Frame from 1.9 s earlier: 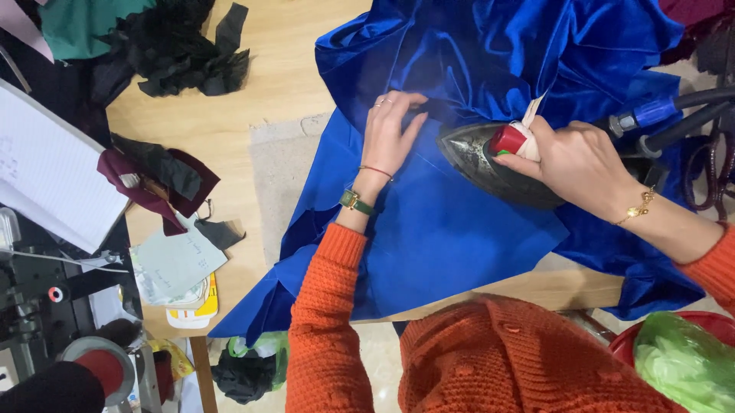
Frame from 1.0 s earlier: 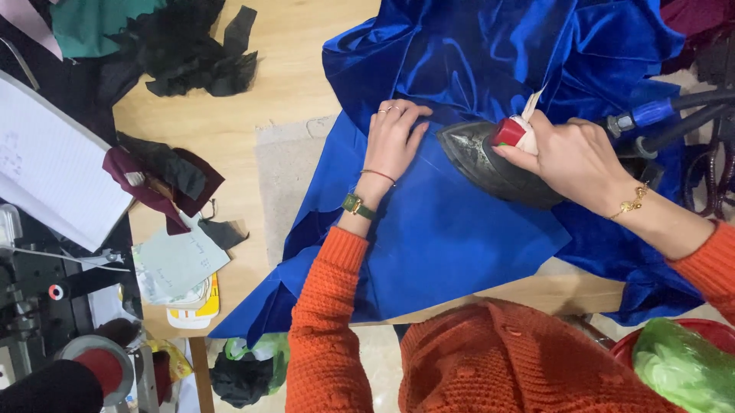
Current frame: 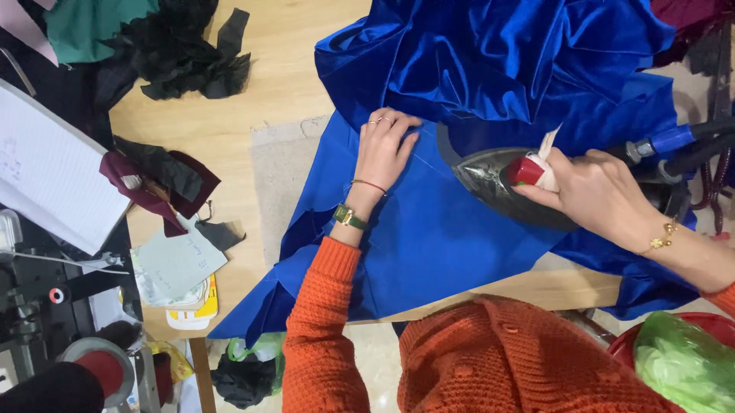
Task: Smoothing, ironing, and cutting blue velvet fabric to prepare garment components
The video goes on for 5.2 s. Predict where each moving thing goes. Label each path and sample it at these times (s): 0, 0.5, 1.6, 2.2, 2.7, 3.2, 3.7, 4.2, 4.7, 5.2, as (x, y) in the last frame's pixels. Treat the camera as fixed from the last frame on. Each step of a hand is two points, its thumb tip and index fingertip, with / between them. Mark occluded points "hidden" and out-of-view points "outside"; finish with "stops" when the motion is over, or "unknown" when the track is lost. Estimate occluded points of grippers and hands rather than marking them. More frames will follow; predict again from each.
black steam iron with red handle: (536, 187) (512, 164) (580, 212) outside outside outside stops
large tailor's scissors with maroon handles: (717, 138) (717, 138) (717, 138) (717, 138) (717, 138) (717, 138) (722, 133) (718, 129) (716, 231) (576, 278)
blue velvet garment piece with dark neckline trim: (427, 235) (427, 235) (427, 235) (427, 235) (427, 235) (427, 235) (420, 260) (389, 212) (392, 228) (397, 231)
left hand: (415, 134)/(420, 123) (406, 139)/(407, 129) (473, 204)/(466, 163) (531, 238)/(528, 189) (545, 260)/(545, 208) (540, 263)/(533, 246) (525, 319)/(524, 316) (359, 132)/(350, 124) (502, 239)/(493, 214) (493, 227)/(494, 224)
right hand: (523, 192)/(547, 148) (491, 162)/(530, 136) (564, 223)/(589, 180) outside outside unknown

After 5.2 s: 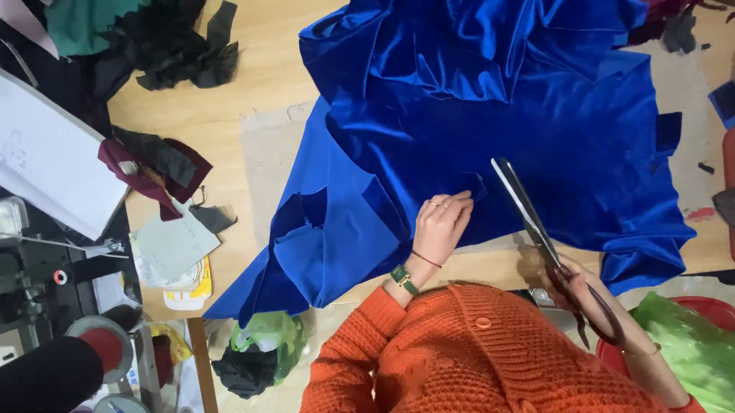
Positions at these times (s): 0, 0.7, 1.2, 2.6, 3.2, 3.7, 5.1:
large tailor's scissors with maroon handles: (549, 252) (557, 261) (548, 254) (546, 291) (529, 279) (529, 281) (598, 202)
blue velvet garment piece with dark neckline trim: (379, 212) (385, 205) (386, 189) (382, 207) (378, 212) (377, 214) (387, 210)
left hand: (470, 206)/(471, 203) (400, 144)/(371, 128) (355, 92)/(333, 60) (479, 227)/(481, 222) (474, 229)/(474, 227) (475, 230)/(476, 226) (480, 228)/(481, 223)
right hand: (573, 272)/(533, 252) (578, 280)/(535, 269) (570, 274)/(535, 260) (557, 306)/(524, 289) (532, 291)/(512, 268) (522, 294)/(522, 267) (617, 206)/(594, 197)

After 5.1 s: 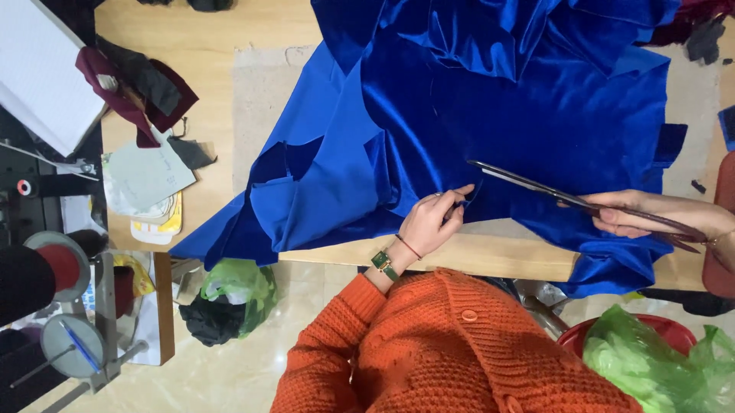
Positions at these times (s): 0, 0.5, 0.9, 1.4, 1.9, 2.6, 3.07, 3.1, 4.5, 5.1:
large tailor's scissors with maroon handles: (580, 203) (587, 196) (587, 195) (586, 193) (585, 193) (567, 213) (561, 215) (560, 215) (561, 219) (522, 229)
left hand: (458, 210)/(460, 205) (458, 210)/(460, 206) (467, 210)/(467, 204) (466, 210)/(468, 203) (465, 209)/(467, 204) (457, 210)/(460, 205) (453, 210)/(457, 203) (453, 210)/(456, 203) (447, 207)/(455, 198) (427, 201)/(432, 205)
right hand: (597, 210)/(578, 199) (614, 199)/(587, 195) unknown

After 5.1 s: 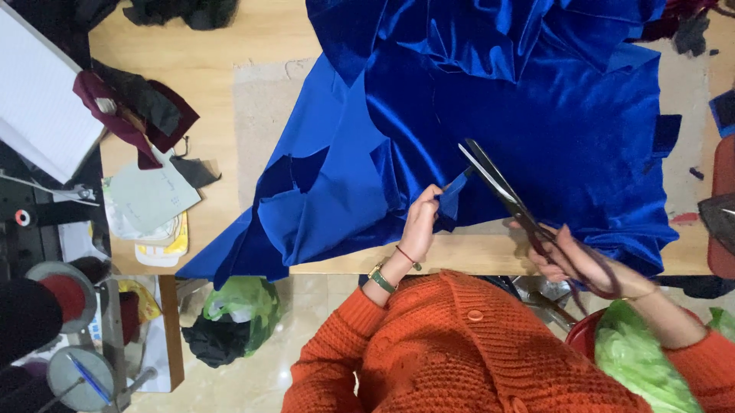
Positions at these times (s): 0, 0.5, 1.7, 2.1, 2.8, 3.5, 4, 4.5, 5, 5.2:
large tailor's scissors with maroon handles: (532, 226) (488, 221) (481, 223) (490, 222) (512, 244) (496, 235) (494, 229) (487, 228) stops
blue velvet garment piece with dark neckline trim: (371, 189) (367, 196) (357, 190) (358, 190) (387, 189) (382, 187) (376, 183) stops
left hand: (435, 204)/(441, 208) (428, 208)/(435, 203) (368, 163)/(380, 157) (442, 179)/(430, 146) (479, 170)/(486, 163) (479, 168)/(479, 160) stops
right hand: (559, 226)/(510, 226) (500, 219)/(474, 230) (485, 227)/(464, 221) (495, 229)/(481, 213) (521, 258)/(497, 246) (507, 246)/(486, 236) (494, 240)/(479, 232) (484, 233)/(479, 225) (482, 239)/(468, 231) (479, 217)/(485, 220)

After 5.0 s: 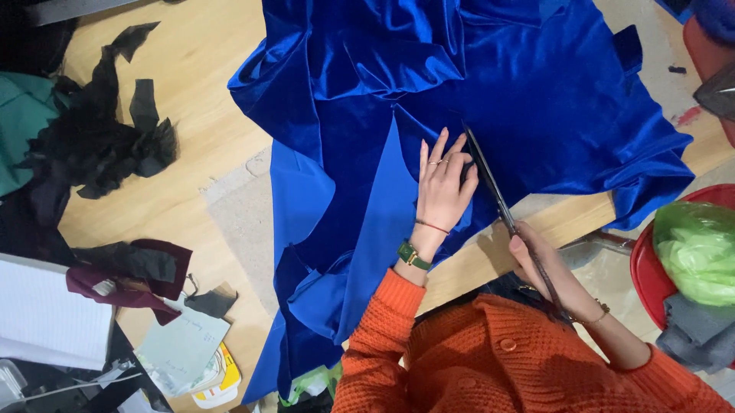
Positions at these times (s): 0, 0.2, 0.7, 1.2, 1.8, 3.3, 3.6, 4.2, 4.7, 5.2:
large tailor's scissors with maroon handles: (510, 223) (507, 221) (498, 216) (492, 215) (493, 212) (568, 140) (569, 140) (661, 13) outside outside
blue velvet garment piece with dark neckline trim: (385, 229) (384, 229) (383, 230) (384, 228) (384, 226) (390, 221) (390, 219) (398, 211) (383, 223) (390, 244)
left hand: (474, 166)/(470, 163) (472, 166)/(467, 161) (466, 162)/(461, 161) (467, 160)/(462, 163) (466, 160)/(462, 162) (491, 160)/(464, 142) (492, 157)/(464, 141) (433, 142)/(422, 136) (395, 148)/(371, 130) (413, 161)/(413, 157)
right hand: (513, 236)/(494, 231) (501, 222)/(505, 213) (502, 219)/(481, 215) (501, 219)/(473, 225) (498, 222)/(474, 226) (571, 152)/(537, 148) (571, 151)/(538, 151) (636, 30)/(642, 35) (608, 2)/outside (497, 162)/(481, 102)

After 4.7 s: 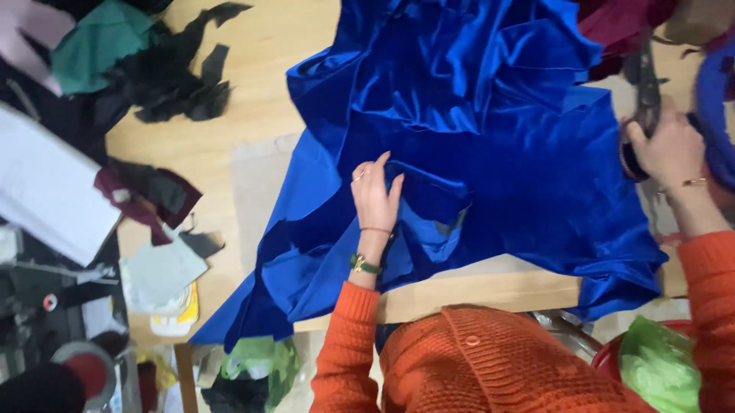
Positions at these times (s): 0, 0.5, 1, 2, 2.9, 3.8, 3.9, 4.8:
blue velvet garment piece with dark neckline trim: (367, 235) (366, 254) (387, 290) (420, 250) (407, 292) (408, 295) (408, 296) (417, 256)
left hand: (401, 175)/(387, 153) (409, 190)/(411, 188) (368, 286)/(381, 278) (415, 228)/(412, 214) (403, 288)/(397, 280) (404, 297)/(401, 290) (404, 296)/(398, 289) (397, 195)/(393, 190)
right hand: (628, 121)/(655, 104) (480, 218)/(483, 163) (423, 313)/(416, 295) (528, 213)/(531, 197) (478, 179)/(484, 185) (481, 183)/(486, 183) (470, 192)/(476, 186) (562, 196)/(564, 204)

